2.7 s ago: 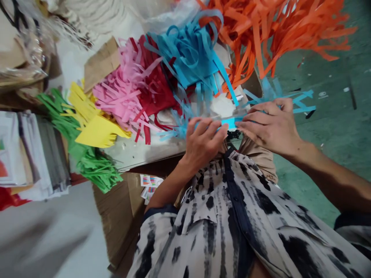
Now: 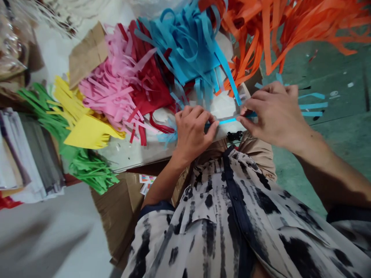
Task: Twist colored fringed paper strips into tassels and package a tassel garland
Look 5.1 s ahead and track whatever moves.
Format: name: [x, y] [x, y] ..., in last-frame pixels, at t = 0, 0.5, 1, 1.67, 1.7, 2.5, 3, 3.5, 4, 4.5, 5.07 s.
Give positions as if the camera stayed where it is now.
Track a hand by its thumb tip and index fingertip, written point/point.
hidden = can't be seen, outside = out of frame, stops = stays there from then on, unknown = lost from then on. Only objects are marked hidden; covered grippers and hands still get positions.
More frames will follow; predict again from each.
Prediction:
blue fringed paper tassel: [228, 120] [228, 119] [223, 117] [228, 152] [230, 151] [217, 153] [191, 148] [187, 145] [193, 151] [216, 164] [228, 165]
left hand: [218, 122]/[211, 124] [212, 123]/[219, 121] [221, 121]/[217, 127] [245, 158]/[232, 149] [246, 158]/[232, 149] [226, 142]/[215, 132] [175, 125]/[178, 124] [166, 114]/[172, 117] [177, 127]/[180, 121] [227, 143]/[223, 141] [249, 153]/[236, 136]
right hand: [235, 116]/[242, 117] [247, 117]/[236, 115] unknown

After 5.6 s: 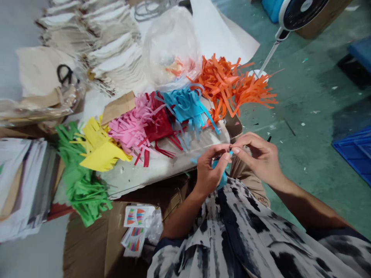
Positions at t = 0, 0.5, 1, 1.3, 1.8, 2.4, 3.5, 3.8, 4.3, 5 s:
blue fringed paper tassel: [222, 168] [250, 142] [252, 77] [250, 83] stops
blue fringed paper tassel: hidden hidden hidden hidden hidden [183, 109] [187, 104] [184, 98] [179, 86] [211, 129]
left hand: [231, 152]/[230, 150] [254, 148]/[248, 152] [240, 148]/[242, 150] [232, 154]/[235, 158] [216, 158]/[213, 163] [191, 155]/[190, 164] [170, 109]/[173, 105] [166, 106]/[171, 102] [168, 105]/[172, 109] [204, 126]/[192, 123]
right hand: [233, 149]/[232, 150] [282, 97]/[280, 104] [244, 107]/[235, 103] [242, 114]/[237, 111] [218, 138]/[212, 137] [193, 116]/[194, 117] [183, 98]/[187, 98] [177, 89]/[182, 90] [170, 64]/[177, 69] [234, 114]/[232, 120]

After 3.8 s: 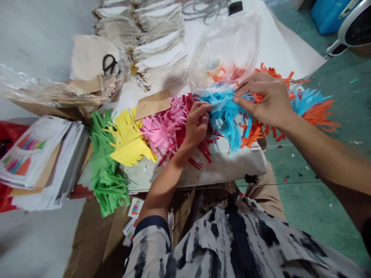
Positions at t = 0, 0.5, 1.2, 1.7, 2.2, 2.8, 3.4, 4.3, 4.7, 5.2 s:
blue fringed paper tassel: [226, 108] [236, 98] [274, 159] [271, 176] [237, 168] [234, 164] [239, 167] [239, 166] [245, 167] [244, 166]
left hand: [206, 114]/[214, 111] [209, 113]/[211, 118] [309, 174]/[272, 157] [287, 212]/[274, 174] [214, 181]/[209, 167] [234, 187]/[247, 181] [231, 177]/[229, 177] [228, 165]/[223, 166] [242, 178]/[244, 164] [248, 190]/[252, 177]
right hand: [232, 101]/[234, 102] [251, 78]/[254, 83] [366, 171]/[342, 170] [303, 182]/[300, 171] [260, 166]/[266, 163] [253, 179]/[248, 161] [259, 176]/[256, 174] [255, 167]/[257, 164] [254, 166]/[253, 163] unknown

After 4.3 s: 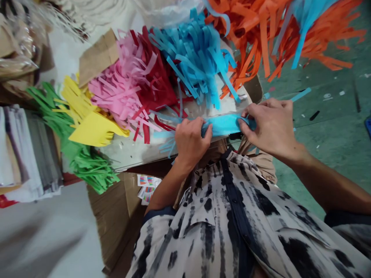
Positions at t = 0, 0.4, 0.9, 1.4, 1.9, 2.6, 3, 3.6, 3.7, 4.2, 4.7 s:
blue fringed paper tassel: [224, 124] [230, 124] [230, 125] [216, 128] [232, 131] [228, 130] [228, 129] [221, 131] [227, 130] [225, 129] [232, 136]
left hand: [210, 125]/[205, 127] [224, 136]/[225, 120] [232, 147]/[237, 133] [199, 146]/[201, 141] [229, 148]/[233, 139] [215, 130]/[208, 133] [215, 129]/[207, 132] [192, 129]/[186, 124] [214, 140]/[214, 126] [220, 144]/[219, 134] [225, 147]/[224, 141]

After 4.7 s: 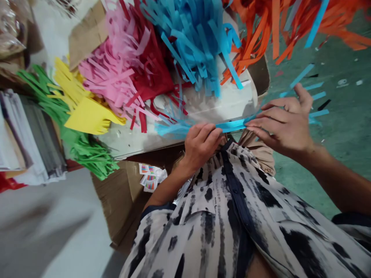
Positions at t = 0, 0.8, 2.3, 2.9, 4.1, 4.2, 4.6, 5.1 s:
blue fringed paper tassel: [231, 126] [230, 124] [233, 127] [232, 126] [228, 134] [229, 133] [228, 136] [232, 149]
left hand: [223, 138]/[223, 131] [218, 125]/[209, 128] [224, 131]/[222, 131] [222, 125]/[213, 125] [222, 139]/[223, 137] [223, 140]/[225, 137] [243, 125]/[244, 121] [243, 127]/[232, 125]
right hand: [247, 129]/[246, 126] [243, 121]/[240, 120] [246, 132]/[244, 130] [241, 125]/[247, 122] [238, 133]/[231, 133] [237, 133]/[232, 133] [249, 115]/[245, 114] [235, 110]/[236, 118]

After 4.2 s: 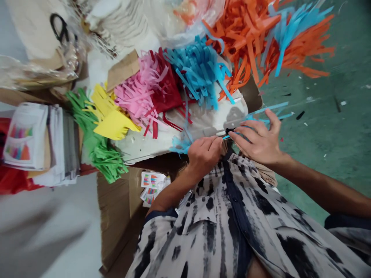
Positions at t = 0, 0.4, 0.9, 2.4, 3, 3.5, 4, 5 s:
blue fringed paper tassel: [226, 137] [224, 134] [226, 143] [175, 116] [191, 127] [207, 132] [209, 133] [221, 127]
left hand: [221, 142]/[223, 140] [229, 119]/[233, 121] [230, 121]/[224, 124] [189, 107]/[189, 111] [207, 118]/[205, 120] [235, 125]/[230, 127] [241, 126]/[233, 127] [240, 123]/[232, 116]
right hand: [234, 138]/[229, 138] [237, 118]/[234, 117] [224, 112]/[226, 118] unknown

